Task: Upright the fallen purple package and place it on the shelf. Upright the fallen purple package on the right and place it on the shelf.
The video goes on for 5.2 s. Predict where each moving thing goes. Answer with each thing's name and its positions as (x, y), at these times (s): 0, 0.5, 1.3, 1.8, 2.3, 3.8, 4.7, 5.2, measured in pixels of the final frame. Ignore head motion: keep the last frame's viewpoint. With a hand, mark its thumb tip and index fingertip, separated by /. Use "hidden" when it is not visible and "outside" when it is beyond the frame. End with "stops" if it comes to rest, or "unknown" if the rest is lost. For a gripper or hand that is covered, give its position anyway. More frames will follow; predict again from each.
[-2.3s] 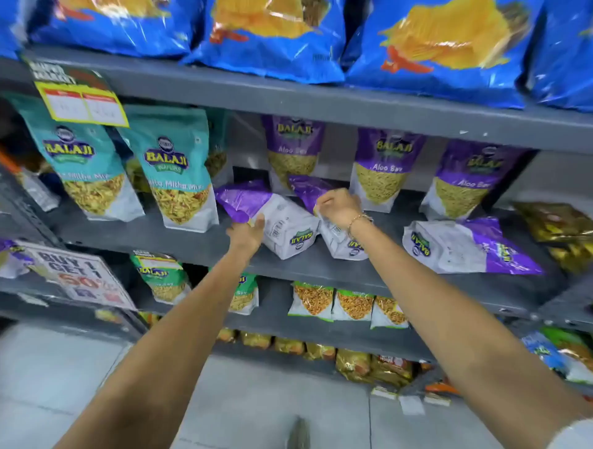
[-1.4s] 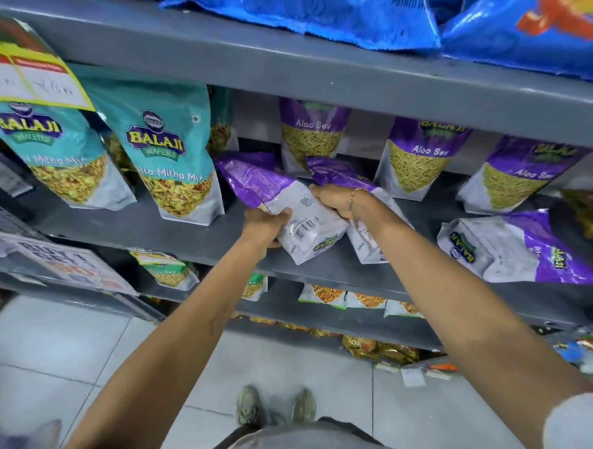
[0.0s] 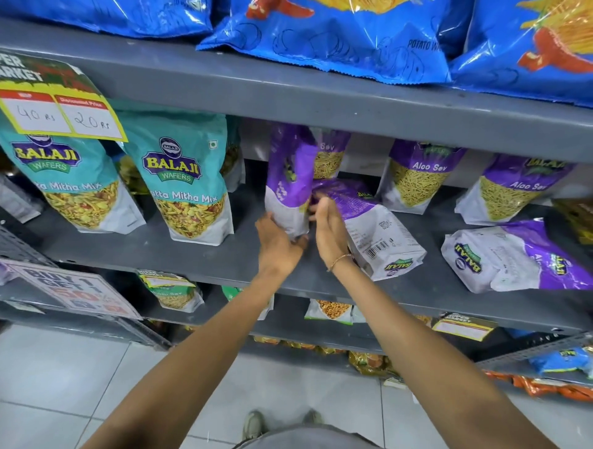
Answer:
purple Balaji Aloo Sev pouch: (371, 230) (371, 230) (371, 230) (371, 230) (371, 231) (399, 185) (392, 184) (400, 192)
left hand: (310, 237)/(280, 214) (273, 208)/(257, 195) (277, 227)/(257, 208) (316, 247)/(315, 248) (379, 237)/(374, 242) (396, 257)/(389, 241) (352, 224)/(344, 205) (377, 237)/(346, 204)
right hand: (322, 197)/(308, 200) (307, 201)/(324, 185) (285, 228)/(312, 205) (369, 214)/(364, 205) (404, 223)/(399, 244) (389, 240)/(408, 221) (391, 231)/(406, 203) (386, 243)/(402, 215)

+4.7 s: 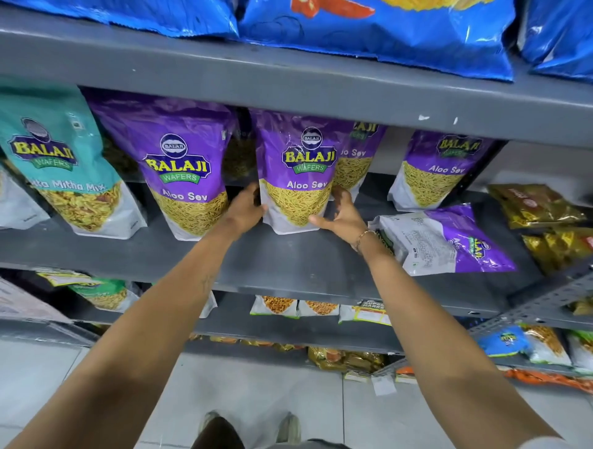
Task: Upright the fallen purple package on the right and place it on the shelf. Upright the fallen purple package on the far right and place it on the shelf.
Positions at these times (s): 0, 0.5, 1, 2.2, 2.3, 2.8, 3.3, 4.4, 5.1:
purple Balaji Aloo Sev pouch: (301, 169) (303, 176) (301, 181) stops
purple Balaji Aloo Sev pouch: (440, 242) (440, 242) (440, 242) (466, 239) (473, 227) (401, 188) (413, 188) (404, 179) (411, 196)
left hand: (268, 213)/(264, 194) (290, 224)/(262, 192) (296, 246)/(280, 251) (428, 234)/(409, 233) (426, 238)/(407, 219) (399, 228)/(377, 204) (409, 249)/(388, 236) (380, 233)/(361, 204) (395, 249)/(373, 217)
right hand: (306, 218)/(328, 190) (297, 231)/(321, 201) (326, 238)/(342, 225) (433, 267)/(437, 272) (433, 267)/(446, 266) (413, 221)/(420, 201) (420, 244)/(422, 217) (406, 233)/(421, 206) (400, 256)/(418, 228)

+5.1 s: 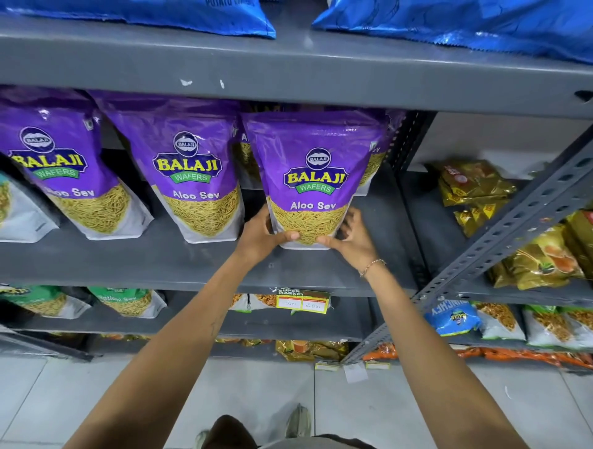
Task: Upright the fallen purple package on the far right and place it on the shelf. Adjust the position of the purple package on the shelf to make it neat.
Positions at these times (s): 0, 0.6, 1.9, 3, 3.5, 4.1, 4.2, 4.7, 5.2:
purple Balaji Aloo Sev pouch: (63, 169) (63, 169) (63, 169) (63, 169) (63, 169) (75, 163) (78, 162) (111, 163) (113, 164)
purple Balaji Aloo Sev pouch: (188, 169) (188, 169) (185, 171) (255, 179) (255, 174) stops
purple Balaji Aloo Sev pouch: (312, 178) (342, 178) (376, 182) stops
left hand: (303, 233)/(286, 202) (326, 242)/(310, 212) (196, 230)/(169, 194) (249, 226)/(228, 198) (185, 250)/(178, 236) (87, 235)/(51, 197) (85, 229)/(71, 200) (115, 226)/(94, 201) (121, 229)/(98, 199)
right hand: (316, 241)/(336, 211) (337, 241)/(354, 212) (220, 237)/(243, 200) (268, 236)/(290, 208) (240, 260)/(238, 261) (95, 228)/(129, 201) (98, 225)/(131, 201) (126, 223)/(157, 201) (169, 229)/(181, 229)

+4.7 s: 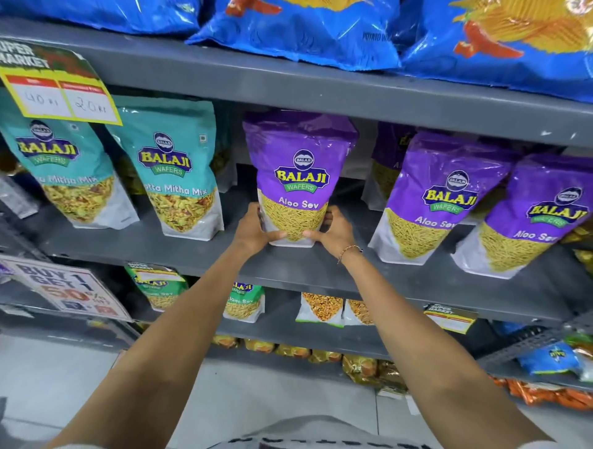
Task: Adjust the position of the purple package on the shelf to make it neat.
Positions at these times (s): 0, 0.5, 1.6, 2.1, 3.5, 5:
purple Balaji Aloo Sev pouch: (437, 199) (437, 199) (432, 199) (428, 199) (421, 203) (409, 201)
left hand: (288, 233)/(264, 210) (295, 237)/(267, 208) (295, 234)/(270, 207) (295, 236)/(270, 208) (404, 253)/(377, 214) (415, 254)/(381, 223)
right hand: (300, 232)/(319, 214) (338, 240)/(344, 241) (398, 253)/(425, 232) (396, 253)/(420, 230) (518, 258)/(553, 261) (510, 270)/(518, 239)

